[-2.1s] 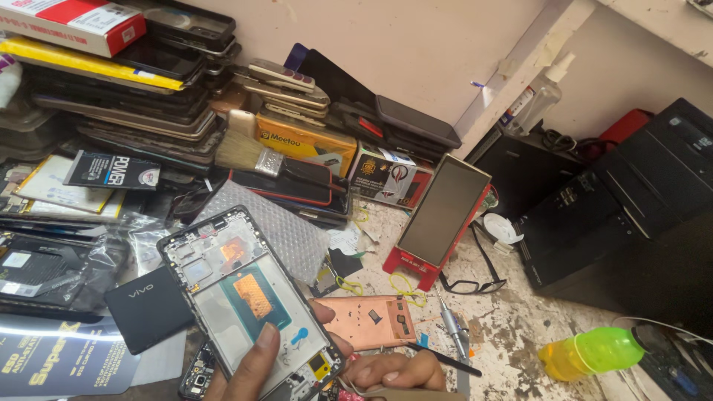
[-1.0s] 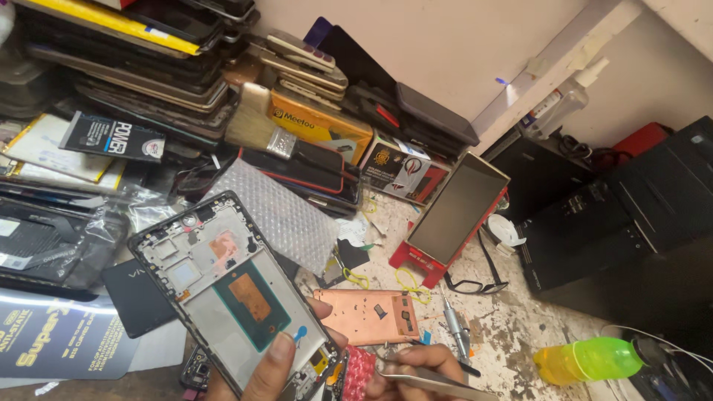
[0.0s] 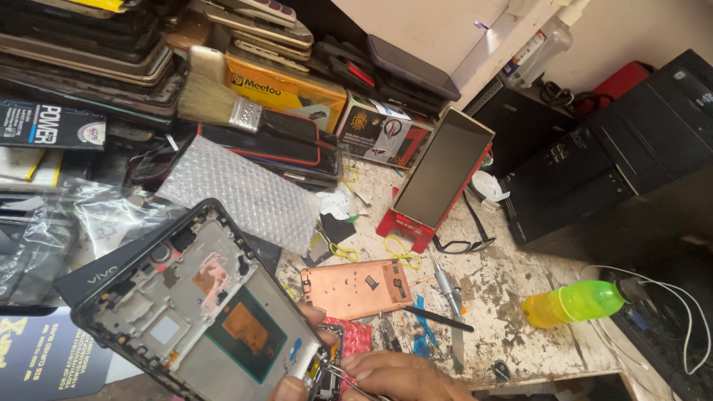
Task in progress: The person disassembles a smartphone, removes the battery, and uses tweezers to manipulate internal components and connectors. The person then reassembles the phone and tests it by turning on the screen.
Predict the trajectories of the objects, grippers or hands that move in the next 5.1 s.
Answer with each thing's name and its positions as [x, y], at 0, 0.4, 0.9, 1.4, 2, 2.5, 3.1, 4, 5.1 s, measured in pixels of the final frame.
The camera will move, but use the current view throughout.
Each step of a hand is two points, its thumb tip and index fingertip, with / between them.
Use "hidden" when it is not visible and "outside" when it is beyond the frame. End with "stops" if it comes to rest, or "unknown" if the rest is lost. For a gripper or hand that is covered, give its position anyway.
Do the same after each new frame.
phone display frame with copper patch: [209, 312] [213, 319] [214, 312] [232, 315] [228, 316] [233, 313] [225, 289] [287, 246] [233, 198]
curved metal tweezers: [362, 390] [355, 388] [380, 387] [357, 384] [390, 370] [394, 350] [414, 323] [471, 328] [475, 335]
left hand: [300, 367]/[295, 309] [303, 370]/[298, 313] [300, 372]/[296, 316] [298, 377]/[294, 321] [297, 376]/[300, 322] [298, 369]/[302, 319] [262, 335]/[252, 280] [321, 279]/[299, 235] [257, 257]/[219, 221]
right hand: [348, 396]/[363, 376] [338, 390]/[360, 378] [340, 378]/[352, 371] [335, 383]/[350, 378] [341, 378]/[352, 371] [353, 369]/[360, 354] [384, 340]/[388, 329] [452, 334]/[448, 330] [446, 342]/[448, 335]

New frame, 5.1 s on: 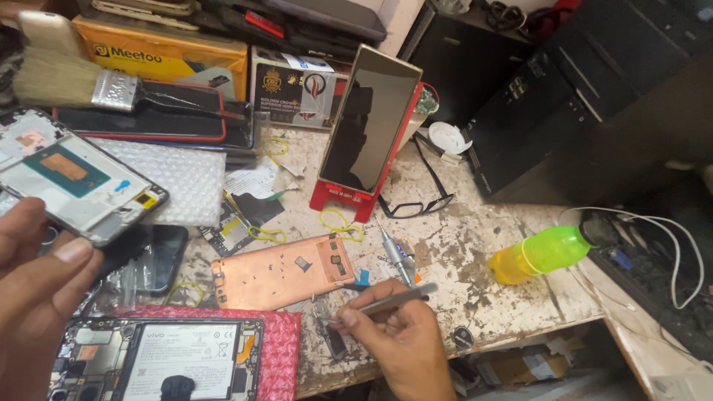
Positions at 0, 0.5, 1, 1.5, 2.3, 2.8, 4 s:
phone display frame with copper patch: [69, 176] [50, 171] stops
curved metal tweezers: [384, 304] [314, 258] [292, 254] [314, 263] [378, 343] [388, 359] [348, 345]
opened phone body with battery: [162, 360] [162, 360] [162, 360] [162, 360] [171, 362] [171, 363] [219, 354]
left hand: [70, 244]/[34, 206] [37, 267]/[14, 221] [167, 337]/[177, 292] [236, 337]/[241, 295] outside/[198, 310] [148, 400]/[181, 315] [210, 367]/[203, 294]
right hand: [349, 316]/[355, 307] [295, 278]/[300, 277] [282, 275]/[290, 272] [295, 280]/[306, 272] [347, 346]/[359, 329] [347, 364]/[363, 345] [334, 349]/[344, 323]

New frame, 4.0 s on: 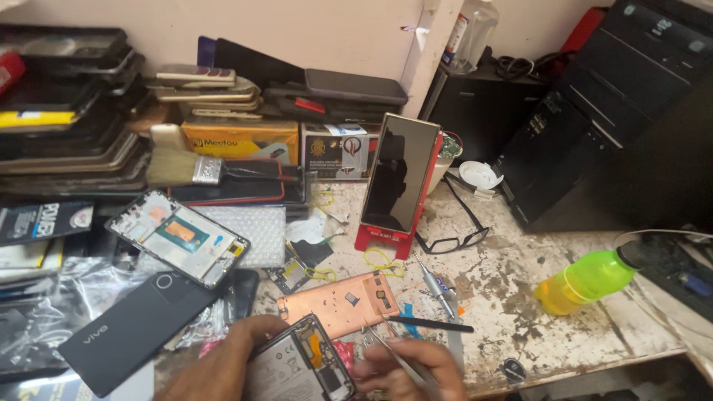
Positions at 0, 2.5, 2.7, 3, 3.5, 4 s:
curved metal tweezers: [401, 361] hidden hidden [463, 293] stops
opened phone body with battery: [292, 370] hidden [249, 303] [241, 332] [209, 322] [177, 325]

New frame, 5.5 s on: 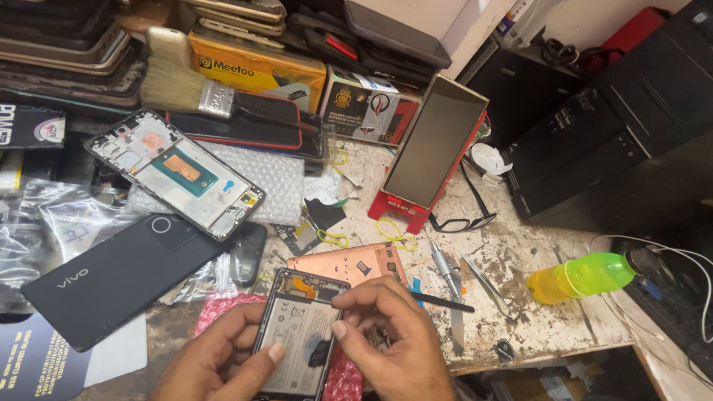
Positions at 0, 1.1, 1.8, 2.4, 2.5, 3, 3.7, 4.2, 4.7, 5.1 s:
opened phone body with battery: [297, 338] [277, 356] [277, 352] [278, 358] [278, 359] [282, 361] [276, 354] [271, 350] [271, 354] [277, 356]
left hand: [275, 354]/[279, 318] [291, 351]/[294, 312] [286, 356]/[289, 319] [285, 364]/[289, 322] [286, 364]/[289, 324] [286, 363]/[291, 320] [285, 359]/[290, 319] [281, 355]/[284, 313] [283, 361]/[285, 318] [283, 361]/[287, 319]
right hand: [340, 326]/[338, 306] [305, 336]/[302, 318] [294, 331]/[293, 318] [298, 335]/[294, 324] [296, 336]/[295, 325] [317, 325]/[315, 314] [306, 349]/[301, 327] [300, 341]/[291, 319] [304, 343]/[297, 327] [315, 347]/[325, 334]

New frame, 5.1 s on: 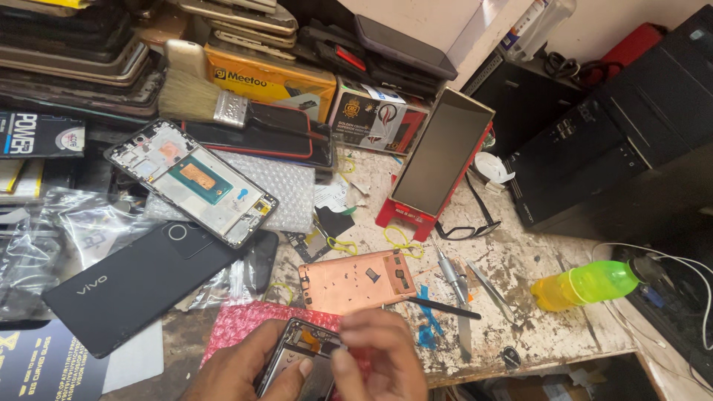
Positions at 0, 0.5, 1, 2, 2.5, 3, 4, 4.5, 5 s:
opened phone body with battery: [299, 363] [297, 360] [299, 360] [292, 358] [282, 363] [284, 363] [289, 364] [289, 366] [293, 361]
right hand: [337, 354]/[347, 341] [330, 387]/[341, 394] [315, 385]/[319, 398] [400, 364]/[371, 347] [324, 354]/[323, 334] [317, 370]/[311, 359] [315, 363]/[318, 351] [319, 361]/[321, 354] [318, 355]/[318, 344]

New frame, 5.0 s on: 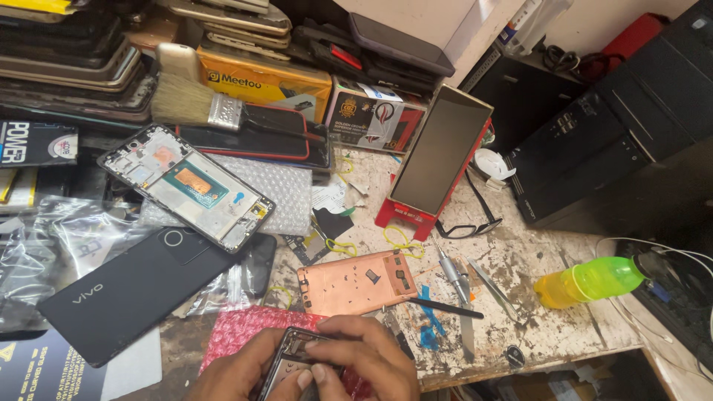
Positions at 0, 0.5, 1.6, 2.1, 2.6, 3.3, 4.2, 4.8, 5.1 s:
opened phone body with battery: [294, 368] [301, 363] [297, 377] [292, 366] [296, 385] [299, 388] [298, 387] stops
left hand: [305, 375]/[309, 342] [305, 375]/[306, 334] [304, 388]/[306, 344] [308, 373]/[312, 336] [304, 390]/[309, 345] stops
right hand: [319, 361]/[319, 351] [330, 373]/[320, 361] [334, 383]/[315, 360] [330, 379]/[316, 356] [338, 398]/[323, 372] [333, 374]/[329, 362] [332, 372]/[331, 368] [338, 373]/[325, 370] [345, 385]/[326, 376]

